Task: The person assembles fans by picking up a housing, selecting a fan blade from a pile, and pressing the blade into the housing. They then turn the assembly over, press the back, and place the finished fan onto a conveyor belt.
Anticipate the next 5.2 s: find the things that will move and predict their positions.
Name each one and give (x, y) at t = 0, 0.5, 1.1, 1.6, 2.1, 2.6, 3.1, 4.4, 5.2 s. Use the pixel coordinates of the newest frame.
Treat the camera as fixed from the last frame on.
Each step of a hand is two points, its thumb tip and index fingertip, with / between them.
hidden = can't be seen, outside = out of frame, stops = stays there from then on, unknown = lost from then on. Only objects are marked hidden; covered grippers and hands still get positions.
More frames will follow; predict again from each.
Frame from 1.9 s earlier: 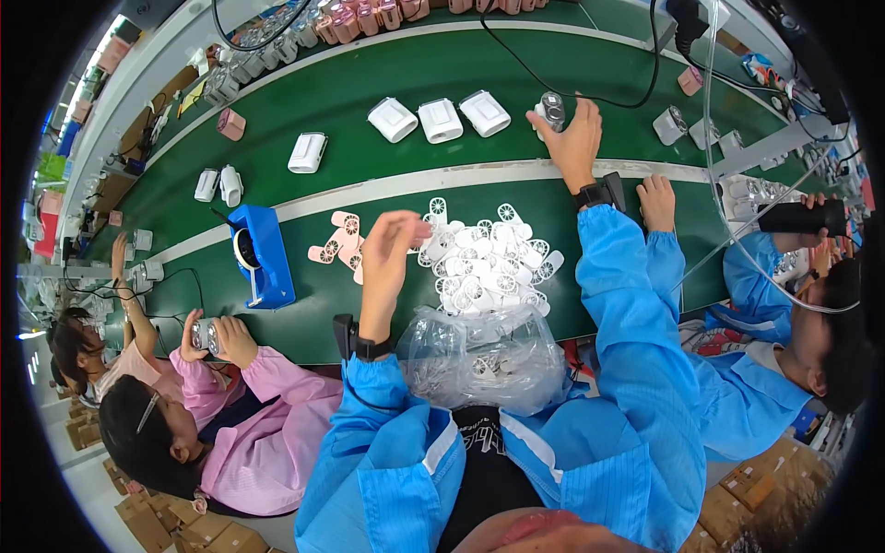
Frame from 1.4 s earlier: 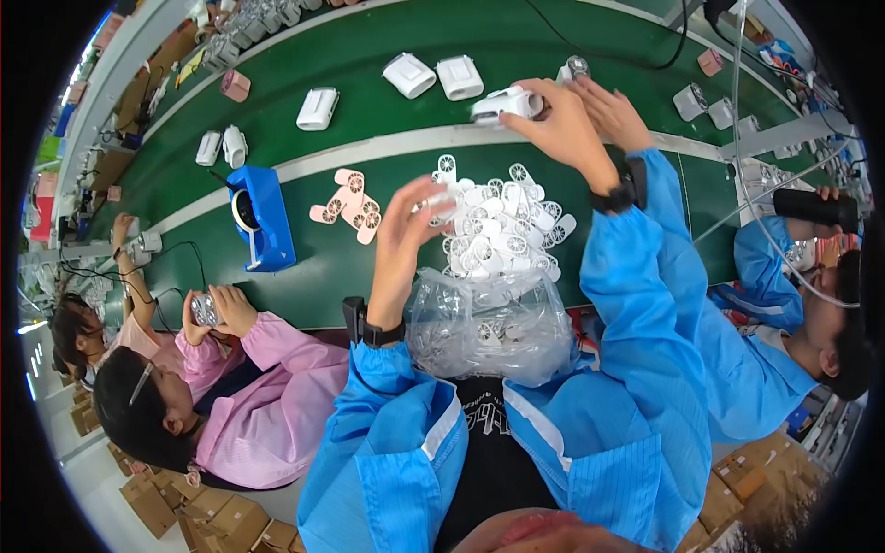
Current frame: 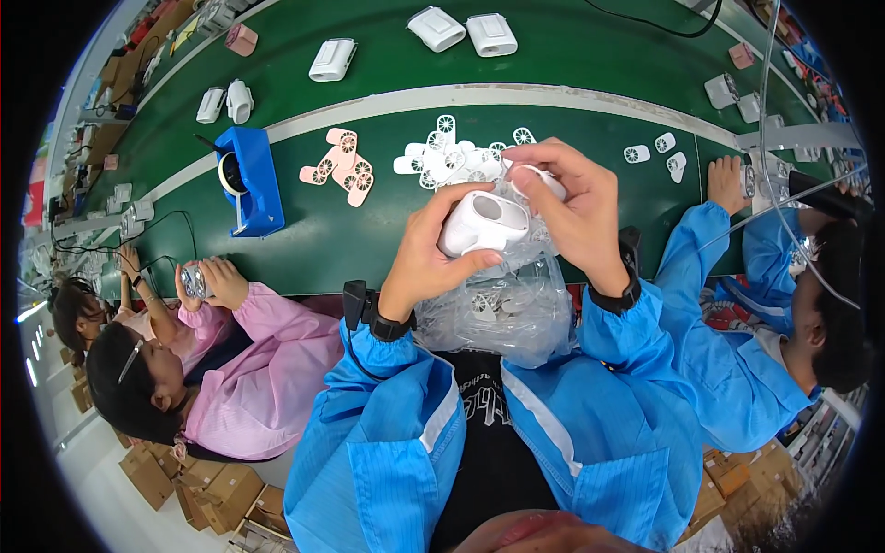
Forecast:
white fan housing: (484, 225) (485, 222) (476, 230) (479, 233) (481, 244) (484, 228) (470, 246) (495, 182) (494, 31)
white fan housing: (491, 35) (491, 35) (491, 35) (491, 35) (491, 35) (491, 35) (491, 35) (491, 35) (579, 44)
white fan blade plate: (541, 182) (501, 189) (494, 209) (505, 215) (502, 223) hidden hidden hidden hidden
left hand: (504, 253)/(484, 182) (510, 257)/(486, 189) (510, 264)/(487, 185) (513, 275)/(487, 190) (510, 270)/(480, 200) (496, 213)/(471, 179) (416, 266)/(416, 199) (450, 190)/(448, 156) (504, 69)/(490, 20)
right hand: (514, 180)/(501, 159) (503, 198)/(494, 172) (516, 236)/(489, 203) (524, 237)/(505, 208) (518, 252)/(500, 211) (481, 272)/(493, 187) (478, 287)/(482, 207) (522, 204)/(526, 163) (569, 52)/(599, 43)

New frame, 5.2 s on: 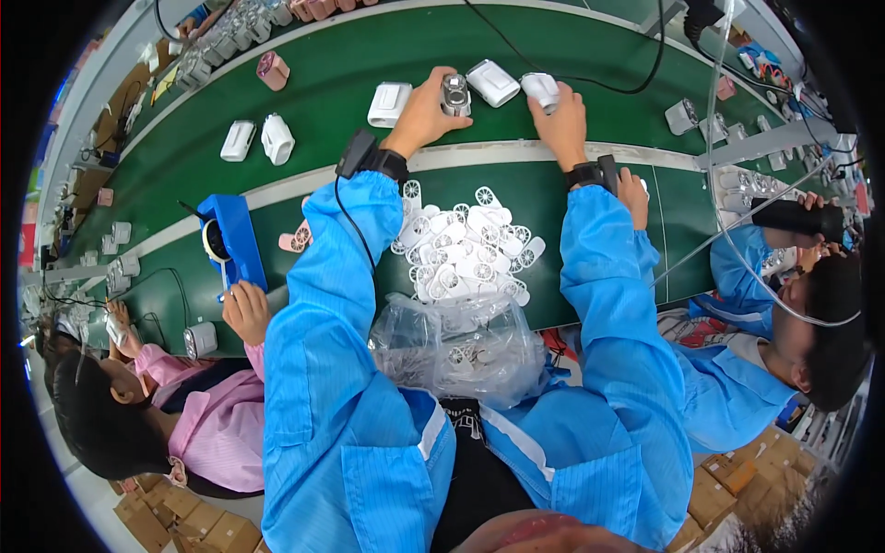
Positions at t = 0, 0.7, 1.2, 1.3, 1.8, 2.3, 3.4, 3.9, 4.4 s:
white fan housing: (455, 95) (447, 137) (447, 137) (447, 137) (447, 137) (447, 137) (447, 137) hidden hidden
white fan housing: (541, 91) (394, 250) (422, 303) (421, 308) (413, 312) (403, 311) (387, 289) (422, 299) (445, 140)
white fan blade plate: hidden (482, 215) (453, 267) (457, 269) (456, 275) hidden hidden hidden hidden
left hand: (469, 123)/(454, 73) (424, 252)/(400, 211) (462, 307)/(432, 251) (467, 314)/(437, 254) (465, 320)/(439, 254) (450, 296)/(413, 244) (385, 286)/(385, 249) (401, 261)/(403, 229) (464, 159)/(442, 114)
right hand: (532, 97)/(562, 84) (479, 221)/(482, 196) (463, 263)/(458, 236) (462, 267)/(455, 244) (475, 291)/(461, 266) (443, 324)/(436, 260) (455, 331)/(470, 247) (452, 277)/(482, 212) (469, 113)/(491, 96)

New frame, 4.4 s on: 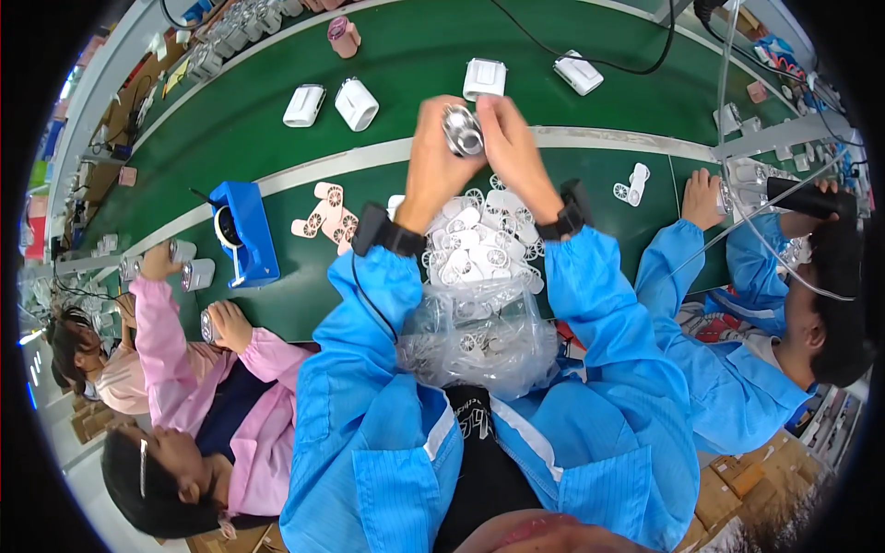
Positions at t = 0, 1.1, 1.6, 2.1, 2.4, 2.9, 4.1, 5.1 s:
white fan housing: (463, 131) (546, 111) stops
white fan housing: (578, 72) (419, 225) (459, 266) (444, 277) (446, 283) (450, 304) (442, 336) (466, 202)
white fan blade plate: hidden (510, 198) (525, 226) (465, 257) (471, 264) (474, 276) hidden hidden
left hand: (483, 145)/(460, 100) (434, 227)/(418, 188) (470, 270)/(460, 221) (477, 291)/(448, 232) (477, 302)/(453, 239) (477, 314)/(443, 251) (417, 312)/(405, 260) (490, 204)/(470, 168)
right hand: (488, 99)/(510, 80) (516, 204)/(520, 182) (515, 239)/(513, 219) (487, 285)/(472, 267) (491, 290)/(474, 266) (490, 315)/(471, 277) (463, 355)/(495, 263) (517, 150)/(502, 129)

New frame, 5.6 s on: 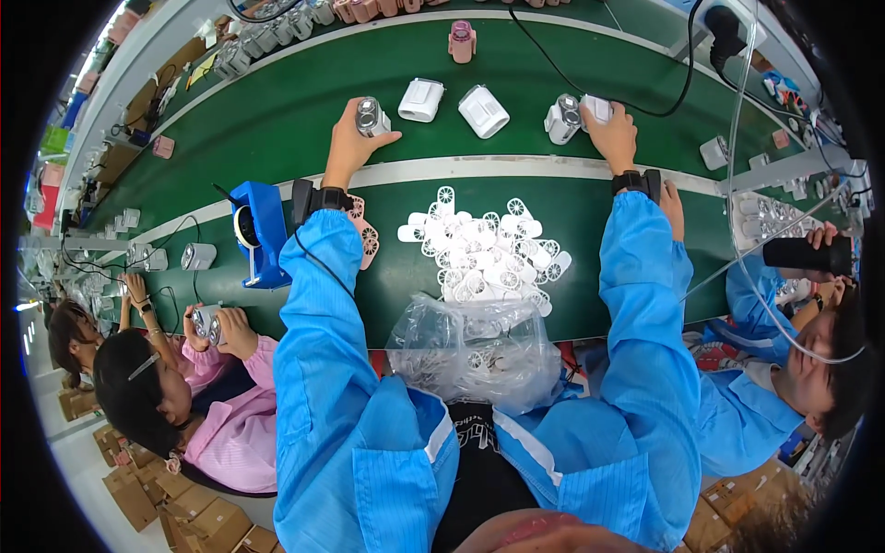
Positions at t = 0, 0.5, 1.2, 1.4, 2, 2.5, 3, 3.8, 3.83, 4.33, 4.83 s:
white fan housing: (371, 118) (403, 146) stops
white fan housing: (596, 111) (598, 167) (439, 266) (455, 284) (471, 295) (464, 311) (469, 310) (464, 331) (465, 329) (468, 327) (497, 278)
white fan blade plate: hidden hidden (517, 215) (513, 229) (485, 268) (493, 279) hidden hidden hidden hidden hidden
left hand: (400, 131)/(371, 103) (468, 205)/(441, 129) (448, 254)/(436, 223) (470, 278)/(450, 232) (489, 310)/(470, 245) (496, 320)/(472, 251) (487, 293)/(464, 246) (430, 307)/(440, 268) (430, 307)/(440, 269) (429, 302)/(436, 265) (459, 242)/(457, 211)
right hand: (589, 109)/(617, 104) (593, 164)/(599, 153) (513, 225)/(512, 202) (510, 232)/(508, 213) (496, 286)/(487, 262) (507, 295)/(495, 275) (471, 329)/(489, 258) (464, 348)/(501, 263) (465, 350)/(503, 265) (481, 340)/(523, 258) (501, 269)/(529, 217)

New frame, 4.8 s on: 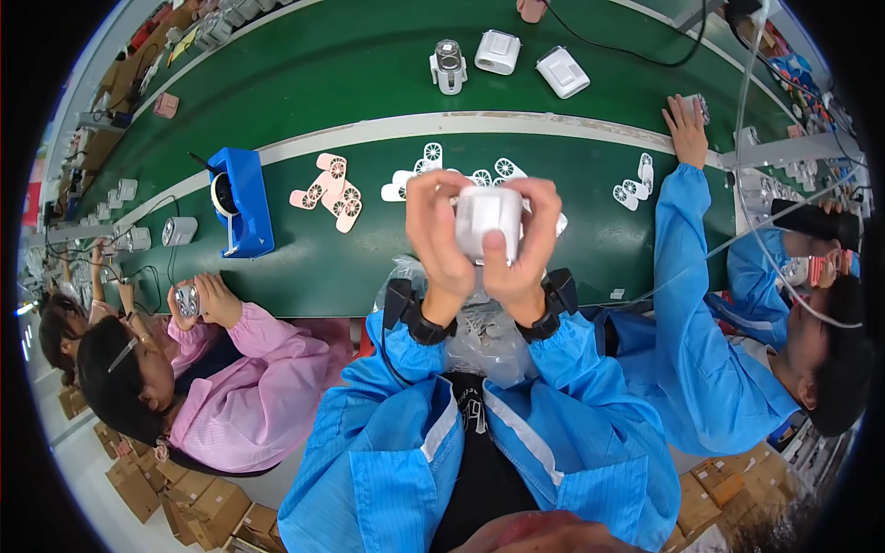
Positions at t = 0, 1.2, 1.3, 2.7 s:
white fan housing: (488, 224) (429, 82) stops
white fan housing: (563, 72) (506, 164) (494, 174) (454, 250)
left hand: (446, 198)/(444, 168) (479, 191)/(472, 101) (482, 198)/(474, 113) (484, 258)/(463, 206)
right hand: (492, 225)/(521, 173) (515, 159)/(521, 121) (505, 170)/(509, 130) (488, 246)/(477, 225)

